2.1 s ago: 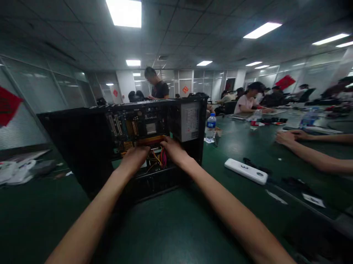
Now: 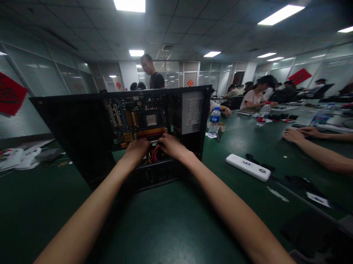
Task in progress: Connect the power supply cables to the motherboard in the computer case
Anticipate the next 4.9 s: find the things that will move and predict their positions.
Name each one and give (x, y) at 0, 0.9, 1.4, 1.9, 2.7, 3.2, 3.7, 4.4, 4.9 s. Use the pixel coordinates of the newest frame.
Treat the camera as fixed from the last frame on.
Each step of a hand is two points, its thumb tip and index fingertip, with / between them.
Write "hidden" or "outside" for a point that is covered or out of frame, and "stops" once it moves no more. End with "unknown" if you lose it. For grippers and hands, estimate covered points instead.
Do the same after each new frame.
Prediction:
right hand: (162, 147)/(158, 145) (159, 149)/(156, 147) (154, 147)/(151, 146) (153, 146)/(152, 146) (156, 144)/(155, 143) (160, 142)/(159, 144) stops

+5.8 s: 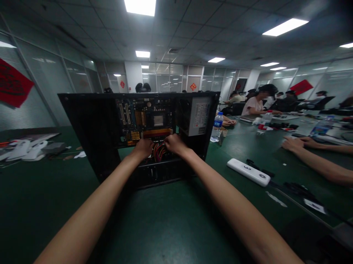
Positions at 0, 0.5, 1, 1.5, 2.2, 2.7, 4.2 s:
left hand: (154, 144)/(153, 148) (155, 143)/(154, 147) (157, 146)/(155, 149) (158, 148)/(155, 156) (155, 147)/(154, 154) (156, 147)/(154, 155) (156, 148)/(154, 151)
right hand: (166, 143)/(164, 144) (167, 143)/(163, 143) (166, 143)/(164, 144) (165, 145)/(165, 147) (161, 145)/(160, 153) (158, 151)/(159, 153) (156, 146)/(160, 155)

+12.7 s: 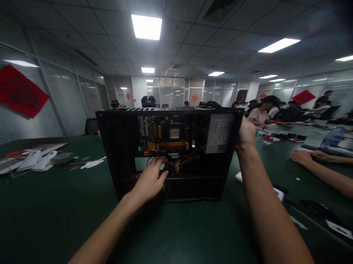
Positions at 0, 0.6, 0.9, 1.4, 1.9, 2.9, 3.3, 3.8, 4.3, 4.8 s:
bundle of multicolored power supply cables: (175, 164) (167, 167) (168, 164) (168, 166) (171, 160) (171, 156) (174, 151) (172, 156) (167, 159) (170, 164)
left hand: (167, 171)/(168, 163) (166, 162)/(167, 164) (164, 163)/(164, 154) (164, 166)/(165, 161) (167, 159)/(166, 152) (154, 154)/(154, 160) (164, 165)/(164, 171) (158, 150)/(157, 157) (162, 154)/(160, 148) (165, 160)/(163, 153)
right hand: (246, 104)/(233, 116) (165, 164)/(165, 160) (168, 159)/(167, 154) (168, 162)/(164, 160) (176, 149)/(169, 145) (176, 149)/(175, 155) (177, 143)/(170, 146) (176, 146)/(174, 148) (172, 154)/(166, 143) (172, 157)/(166, 152)

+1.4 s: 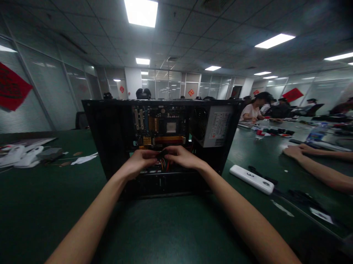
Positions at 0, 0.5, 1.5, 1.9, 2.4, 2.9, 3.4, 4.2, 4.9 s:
bundle of multicolored power supply cables: (164, 161) (167, 154) (167, 150) (170, 145) (168, 150) (163, 154) (166, 158) stops
left hand: (160, 161)/(161, 155) (163, 153)/(162, 146) (149, 148)/(149, 154) (160, 159)/(160, 165) (153, 144)/(153, 151) (158, 148)/(155, 142) (161, 154)/(159, 147) (155, 150)/(157, 146) (165, 149)/(166, 150)
right hand: (164, 157)/(160, 155) (172, 143)/(165, 138) (172, 143)/(171, 150) (174, 136)/(166, 140) (173, 140)/(171, 142) (168, 148)/(162, 137) (169, 151)/(163, 146) (175, 149)/(171, 146) (175, 153)/(174, 152)

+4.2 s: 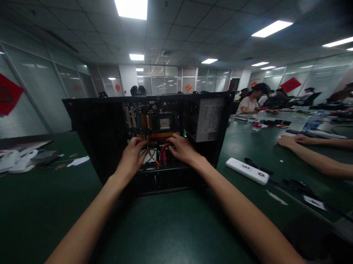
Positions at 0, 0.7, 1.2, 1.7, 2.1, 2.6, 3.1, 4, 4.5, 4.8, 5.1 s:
left hand: (148, 149)/(150, 144) (159, 147)/(161, 148) (159, 149)/(162, 150) (159, 149)/(162, 150) (159, 149)/(160, 150) (160, 149)/(160, 150) (158, 149)/(157, 151) (161, 153)/(159, 158) stops
right hand: (169, 147)/(166, 144) (169, 150)/(169, 150) (168, 151)/(168, 151) (168, 152)/(167, 151) (169, 151)/(168, 151) (169, 152)/(168, 151) (169, 151)/(168, 151) (168, 149)/(169, 148) stops

